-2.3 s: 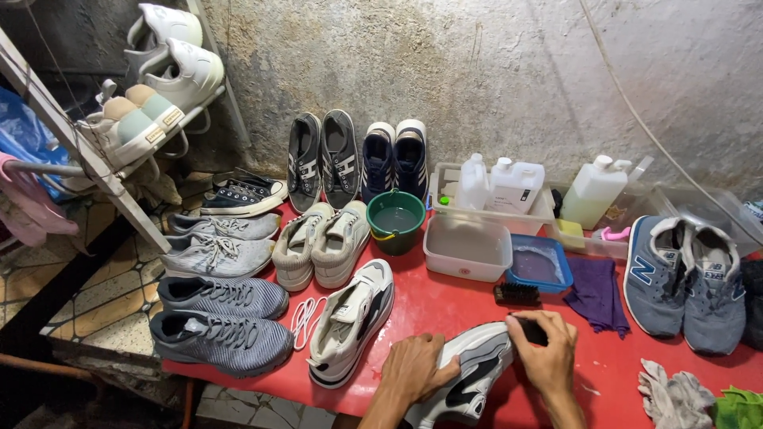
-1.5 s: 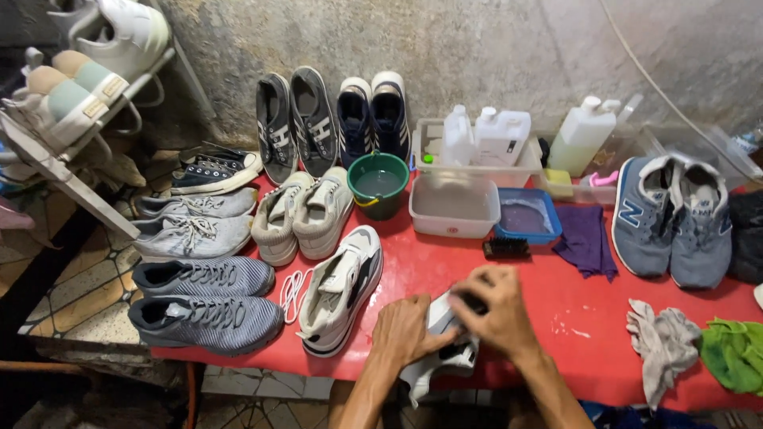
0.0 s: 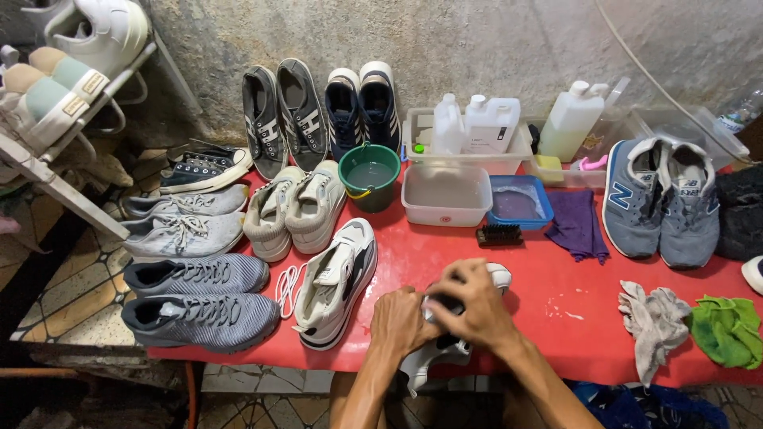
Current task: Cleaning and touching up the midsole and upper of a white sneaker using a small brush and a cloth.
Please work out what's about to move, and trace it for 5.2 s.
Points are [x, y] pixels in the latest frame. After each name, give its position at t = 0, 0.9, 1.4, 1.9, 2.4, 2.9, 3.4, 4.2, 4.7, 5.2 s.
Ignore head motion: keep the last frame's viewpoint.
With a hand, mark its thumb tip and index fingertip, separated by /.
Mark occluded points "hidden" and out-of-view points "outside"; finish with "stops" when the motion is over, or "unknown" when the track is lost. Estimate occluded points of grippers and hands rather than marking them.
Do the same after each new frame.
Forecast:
white sneaker with grey and black panels: [447, 330] [448, 321] [446, 325] [446, 324] stops
small black hand brush: [446, 303] [475, 282] [470, 293] [462, 297] [470, 288] [487, 274] [494, 267] [478, 272] [471, 286] [464, 292]
right hand: [435, 293]/[439, 286] [451, 287]/[454, 277] [453, 290]/[456, 281] [446, 292]/[448, 281] [450, 287]/[454, 278] [462, 277]/[466, 269] [465, 271]/[467, 262] [448, 277]/[452, 269] [442, 290]/[445, 281] [438, 297]/[442, 284]

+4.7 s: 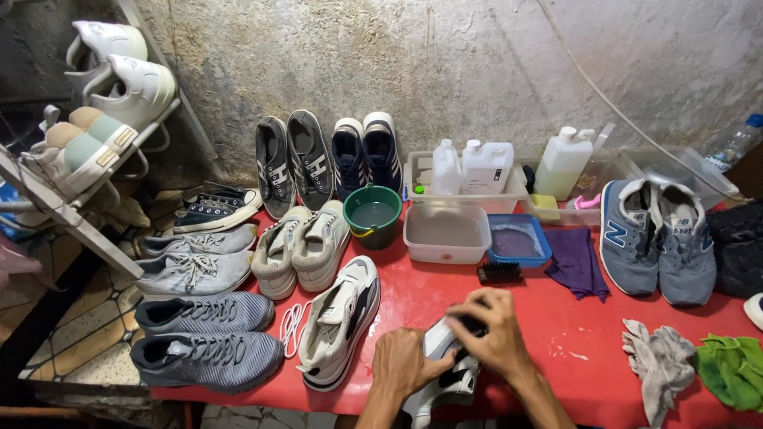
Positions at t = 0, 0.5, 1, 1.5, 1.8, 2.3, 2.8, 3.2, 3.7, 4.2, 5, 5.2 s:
small black hand brush: [471, 324] [464, 331] [452, 342] [471, 322] [479, 315] [496, 307] [518, 301] [521, 311] [516, 311] [483, 315] [478, 316] [459, 339]
right hand: [442, 328]/[445, 319] [439, 336]/[442, 323] [434, 340]/[436, 328] [451, 319]/[455, 305] [460, 310]/[462, 301] [476, 303]/[478, 293] [499, 297]/[498, 294] [505, 305]/[503, 299] [496, 305]/[499, 298] [458, 318]/[462, 310] [449, 319]/[452, 315] [437, 337]/[442, 332]

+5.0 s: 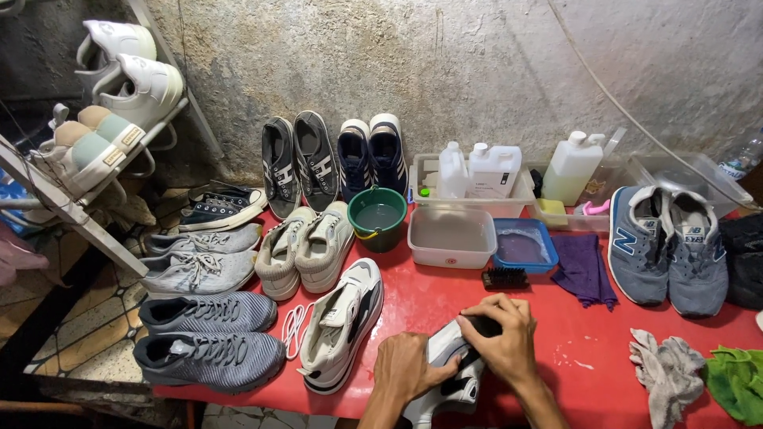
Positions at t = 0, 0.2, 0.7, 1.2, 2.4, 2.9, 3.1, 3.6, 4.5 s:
white sneaker with grey and black panels: [452, 362] [452, 364] [450, 365] [454, 365] [451, 363] [453, 363] [452, 362] [450, 370] [447, 377]
small black hand brush: [483, 324] [463, 347] [458, 341] [475, 332] [461, 346] [457, 345] [476, 325] [475, 320] [457, 338]
right hand: [453, 327]/[457, 322] [441, 344]/[446, 340] [440, 336]/[446, 326] [452, 329]/[458, 320] [441, 344]/[447, 336] [442, 339]/[447, 332] [452, 325]/[463, 320] [442, 326]/[454, 318] [437, 328]/[447, 321]

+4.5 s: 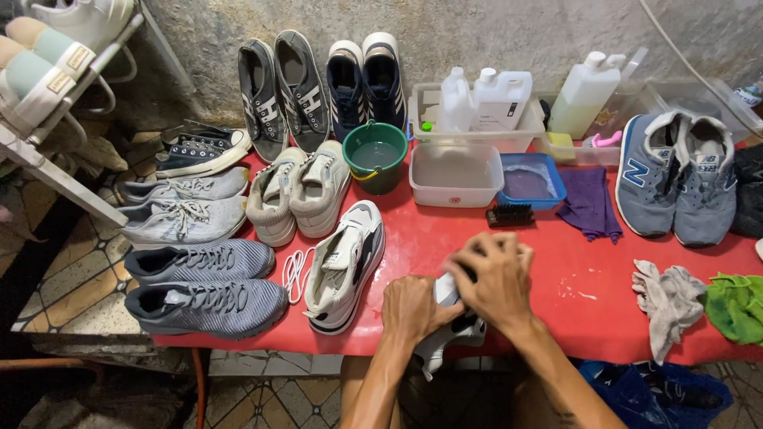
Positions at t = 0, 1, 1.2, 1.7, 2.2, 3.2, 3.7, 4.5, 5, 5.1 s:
small black hand brush: [465, 272] [498, 255] [482, 269] [481, 272] [485, 258] [484, 258] [475, 272] [477, 274] [451, 289] [479, 262]
left hand: [465, 295]/[427, 302] [468, 294]/[424, 300] [465, 297]/[424, 304] [469, 294]/[426, 302] [467, 294]/[425, 303] [467, 293]/[425, 298] [463, 293]/[427, 302] [461, 295]/[426, 301] [447, 291]/[427, 297] [463, 294]/[425, 301]
right hand: [445, 263]/[454, 255] [468, 263]/[475, 252] [460, 273]/[466, 264] [461, 268]/[468, 258] [463, 258]/[471, 254] [455, 266]/[463, 256] [447, 277]/[453, 267] [452, 278]/[457, 269] [436, 283]/[446, 275] [449, 267]/[458, 261]

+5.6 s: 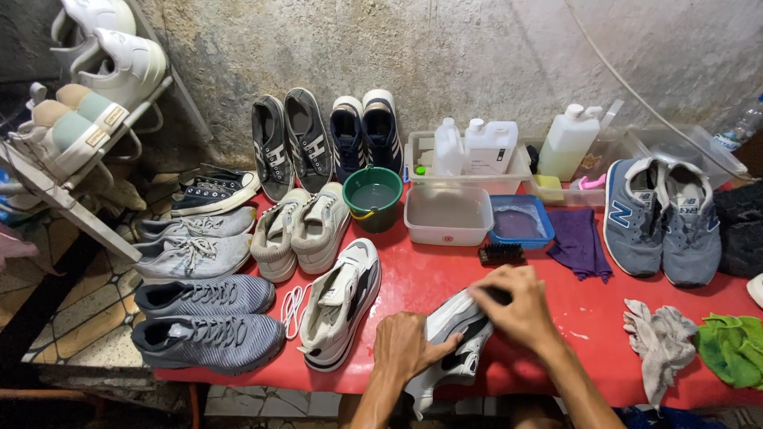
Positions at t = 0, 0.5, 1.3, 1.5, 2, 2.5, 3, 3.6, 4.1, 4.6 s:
small black hand brush: [495, 294] [486, 304] [472, 321] [478, 315] [473, 305] [461, 302] [479, 299] [517, 283] [526, 292] [524, 291]
right hand: [467, 298]/[471, 290] [463, 304]/[465, 297] [451, 325]/[455, 317] [459, 311]/[465, 305] [452, 304]/[458, 300] [434, 307]/[442, 304] [450, 305]/[455, 296] [492, 278]/[496, 276] [503, 283]/[502, 286] [512, 279]/[508, 280]

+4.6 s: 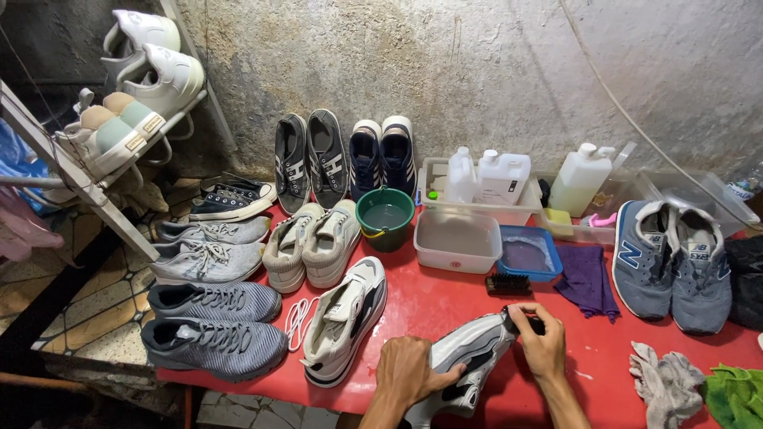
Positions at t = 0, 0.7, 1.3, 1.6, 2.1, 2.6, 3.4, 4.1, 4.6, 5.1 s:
small black hand brush: [528, 322] [502, 322] [512, 317] [502, 316] [499, 313] [470, 333] [483, 321] [490, 322] [495, 326] [515, 313]
right hand: [517, 309]/[512, 309] [482, 311]/[487, 314] [487, 306]/[498, 315] [477, 304]/[489, 313] [470, 303]/[481, 313] [451, 323]/[461, 327] [465, 309]/[476, 320] [469, 314]/[480, 322] [481, 311]/[490, 321] [495, 305]/[501, 313]

